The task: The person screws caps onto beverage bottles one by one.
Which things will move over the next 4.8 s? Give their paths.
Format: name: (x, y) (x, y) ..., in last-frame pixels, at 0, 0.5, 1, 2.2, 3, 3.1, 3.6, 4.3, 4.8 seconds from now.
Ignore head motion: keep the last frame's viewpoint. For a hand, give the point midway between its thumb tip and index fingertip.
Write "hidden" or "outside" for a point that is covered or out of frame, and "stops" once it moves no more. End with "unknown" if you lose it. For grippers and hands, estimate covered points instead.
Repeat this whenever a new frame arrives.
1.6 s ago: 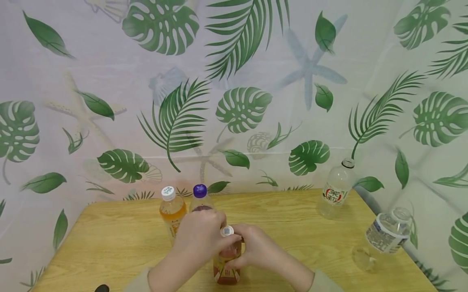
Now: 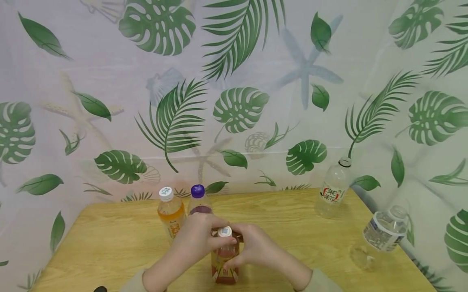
amber tea bottle: (225, 259) (226, 259) (226, 259) (226, 259) (226, 259) (225, 258) (226, 256) (231, 249) (234, 236)
white bottle cap: (225, 232) (226, 232) (226, 232) (225, 234) (225, 233) (225, 233) (226, 230) (230, 222) (234, 210)
left hand: (241, 227) (242, 228) (237, 227) (228, 243) (229, 242) (229, 242) (228, 242) (231, 236) (233, 232)
right hand: (228, 240) (228, 240) (229, 241) (230, 243) (231, 243) (232, 243) (233, 243) (239, 236) (242, 224)

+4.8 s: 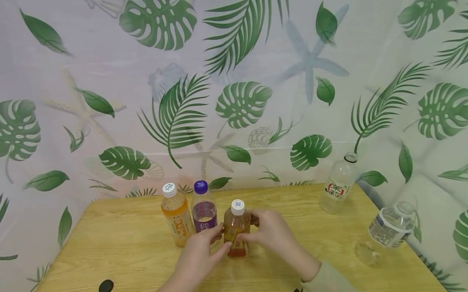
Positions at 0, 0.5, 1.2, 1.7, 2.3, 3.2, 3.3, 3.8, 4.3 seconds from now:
amber tea bottle: (237, 232) (235, 226) (231, 222) stops
white bottle cap: (238, 206) (236, 200) (231, 198) stops
left hand: (236, 227) (236, 226) (234, 226) (233, 225) (232, 225) (229, 224) (227, 224) (202, 214) (179, 212)
right hand: (246, 221) (244, 215) (240, 211) (239, 210) (239, 210) (247, 199) (249, 197) (269, 180) (296, 161)

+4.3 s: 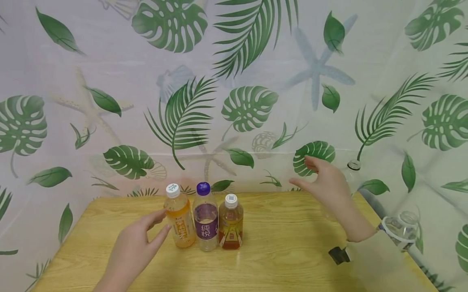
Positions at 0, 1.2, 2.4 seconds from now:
clear bottle with white and red label: (350, 178) (350, 178) (337, 192)
left hand: (182, 213) (140, 222) (133, 255)
right hand: (300, 166) (350, 159) (350, 171)

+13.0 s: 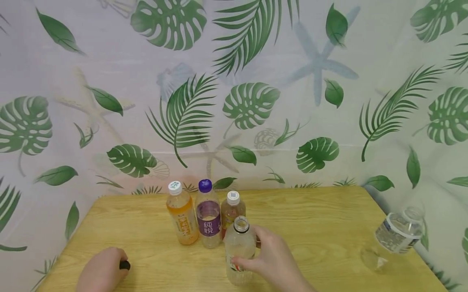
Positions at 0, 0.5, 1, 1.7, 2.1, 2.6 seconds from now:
black bottle cap: (124, 265) (153, 243) (176, 225) (205, 210) (224, 211) (241, 217)
left hand: (144, 260) (172, 240) (191, 223) (218, 206) (235, 208) (250, 216)

